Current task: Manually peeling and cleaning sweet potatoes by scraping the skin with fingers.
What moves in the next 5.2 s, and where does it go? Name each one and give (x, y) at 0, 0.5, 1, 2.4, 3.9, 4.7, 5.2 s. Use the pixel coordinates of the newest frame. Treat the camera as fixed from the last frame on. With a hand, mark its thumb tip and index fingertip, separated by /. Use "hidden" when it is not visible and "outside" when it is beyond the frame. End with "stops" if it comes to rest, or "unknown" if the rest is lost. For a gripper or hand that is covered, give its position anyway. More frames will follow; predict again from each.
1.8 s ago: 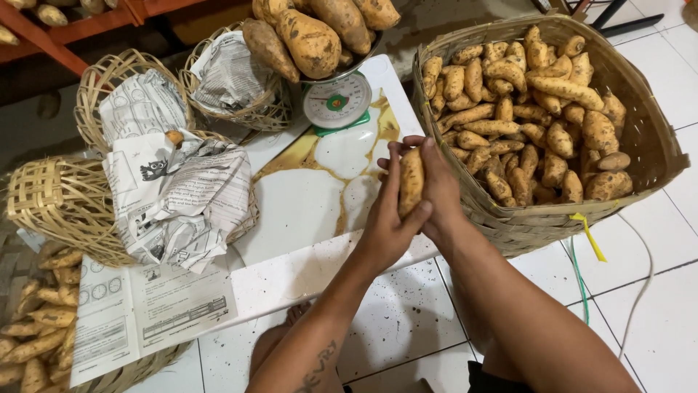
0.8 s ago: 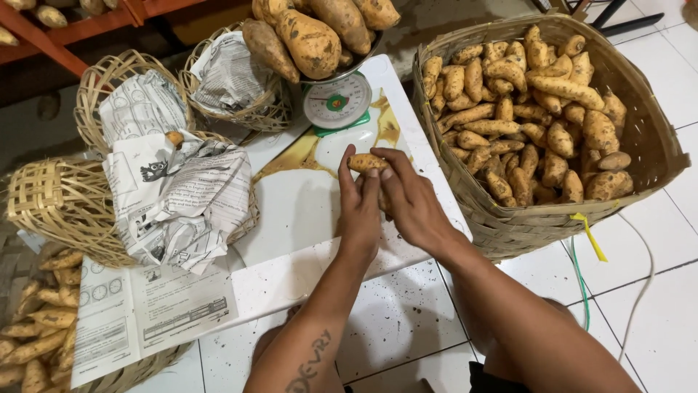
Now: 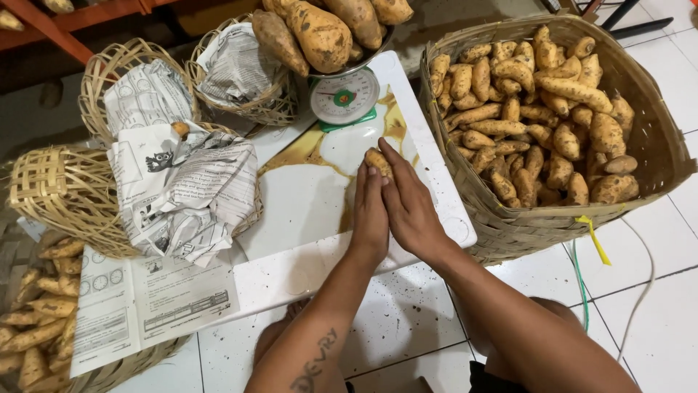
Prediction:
curved orange-brown sweet potato: (378, 175) (386, 182) (373, 177) (384, 173) (376, 172) (364, 184) (373, 181)
left hand: (374, 168)/(367, 152) (373, 168)/(389, 184) (355, 167)/(367, 179) (377, 165)/(386, 164) (377, 156)/(340, 127) (351, 154)/(322, 146) (378, 156)/(384, 151)
right hand: (391, 178)/(382, 138) (383, 180)/(375, 138) (372, 194)/(384, 147) (399, 167)/(389, 134) (394, 174)/(372, 163) (366, 196)/(365, 169) (396, 175)/(381, 174)

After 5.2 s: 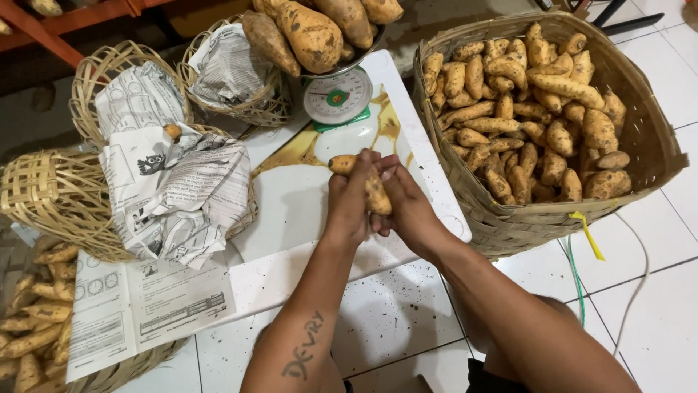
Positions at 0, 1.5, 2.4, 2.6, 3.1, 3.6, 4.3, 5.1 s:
curved orange-brown sweet potato: (368, 180) (406, 185) (397, 186) (398, 184) (364, 173) (368, 171) (392, 185) (358, 174)
left hand: (371, 155)/(378, 149) (407, 181)/(402, 184) (381, 165)/(392, 173) (393, 169)/(386, 179) (341, 155)/(353, 170) (356, 160)/(362, 169) (362, 166)/(367, 174) (347, 154)/(356, 166)
right hand: (390, 174)/(375, 172) (413, 142)/(397, 166) (405, 157)/(412, 125) (405, 157)/(392, 144) (365, 189)/(371, 156) (371, 182)/(367, 161) (411, 152)/(371, 155) (354, 199)/(363, 161)

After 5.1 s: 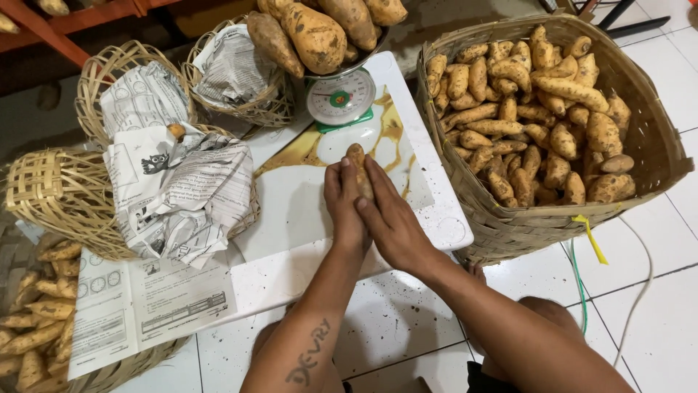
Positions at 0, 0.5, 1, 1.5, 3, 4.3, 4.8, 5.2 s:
curved orange-brown sweet potato: (360, 175) (376, 172) (395, 183) (396, 183) (381, 172) (383, 172) (385, 171) (393, 188)
left hand: (349, 154)/(358, 166) (365, 161)/(371, 167) (396, 166)/(395, 167) (391, 168)/(396, 166) (388, 173)/(379, 153) (392, 175)/(381, 152) (392, 175)/(382, 151) (380, 168)/(400, 159)
right hand: (355, 199)/(365, 162) (371, 185)/(382, 151) (403, 157)/(389, 150) (415, 152)/(390, 166) (397, 172)/(406, 168) stops

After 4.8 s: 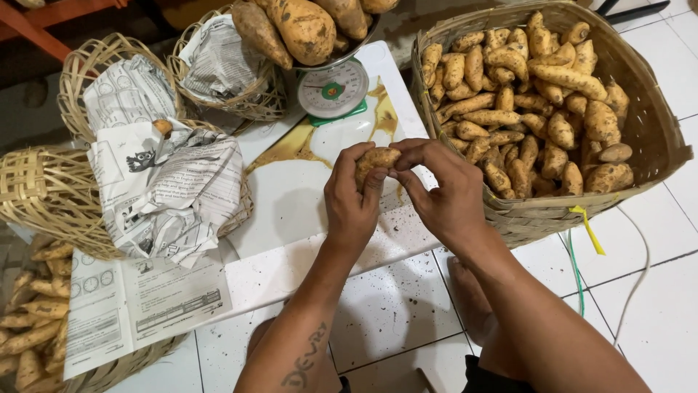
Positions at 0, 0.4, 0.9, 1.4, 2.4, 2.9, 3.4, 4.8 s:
curved orange-brown sweet potato: (375, 166) (384, 183) (382, 187) (378, 185) (381, 166) (386, 164) (385, 163) (379, 165)
left hand: (383, 169)/(373, 145) (370, 163)/(392, 153) (362, 165)/(385, 157) (360, 159)/(375, 159) (362, 165)/(368, 156) (376, 162)/(371, 156) (376, 162)/(370, 152) (365, 157)/(364, 149)
right hand: (393, 167)/(397, 164) (389, 166)/(401, 161) (382, 169)/(393, 160) (375, 180)/(366, 139) (380, 177)/(376, 145) (379, 173)/(382, 140) (382, 175)/(381, 141) (370, 178)/(376, 138)

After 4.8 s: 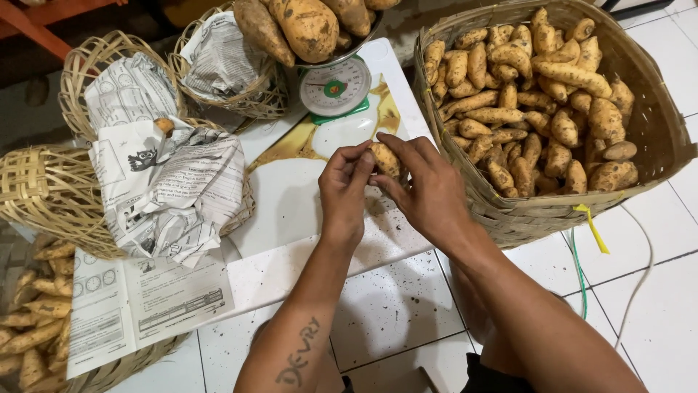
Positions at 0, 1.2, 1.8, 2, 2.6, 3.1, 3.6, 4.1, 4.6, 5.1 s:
curved orange-brown sweet potato: (386, 163) (391, 155) (381, 169) (384, 171) (384, 179) (371, 178) (345, 161) (342, 165) (344, 160) (338, 156)
left hand: (372, 155)/(371, 147) (379, 162)/(366, 148) (362, 157)/(369, 133) (362, 160)/(380, 135) (351, 159)/(374, 146) (338, 156)/(360, 140) (334, 150)/(333, 136) (342, 152)/(346, 143) (346, 154)/(340, 143) (337, 144)/(330, 134)
right hand: (377, 176)/(384, 136) (413, 145)/(410, 131) (377, 171)/(377, 126) (377, 170)/(384, 133) (368, 175)/(366, 139) (368, 187)/(362, 133) (369, 185)/(361, 146) (353, 199)/(366, 148) (357, 194)/(361, 150) (348, 200)/(362, 154)

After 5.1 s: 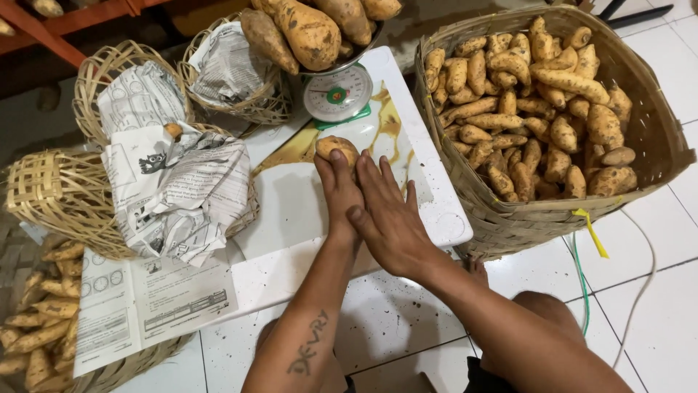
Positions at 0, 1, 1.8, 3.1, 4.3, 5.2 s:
curved orange-brown sweet potato: (339, 159) (372, 168) (371, 189) (382, 193) (382, 187) (386, 186)
left hand: (339, 147)/(331, 137) (373, 164)/(379, 158) (335, 162)/(372, 157) (367, 163)/(377, 162) (367, 159)/(382, 158) (363, 162)/(385, 162)
right hand: (349, 201)/(363, 157) (384, 161)/(382, 129) (360, 180)/(352, 143) (382, 175)/(364, 152) (388, 167)/(370, 140) (381, 176)/(371, 149)

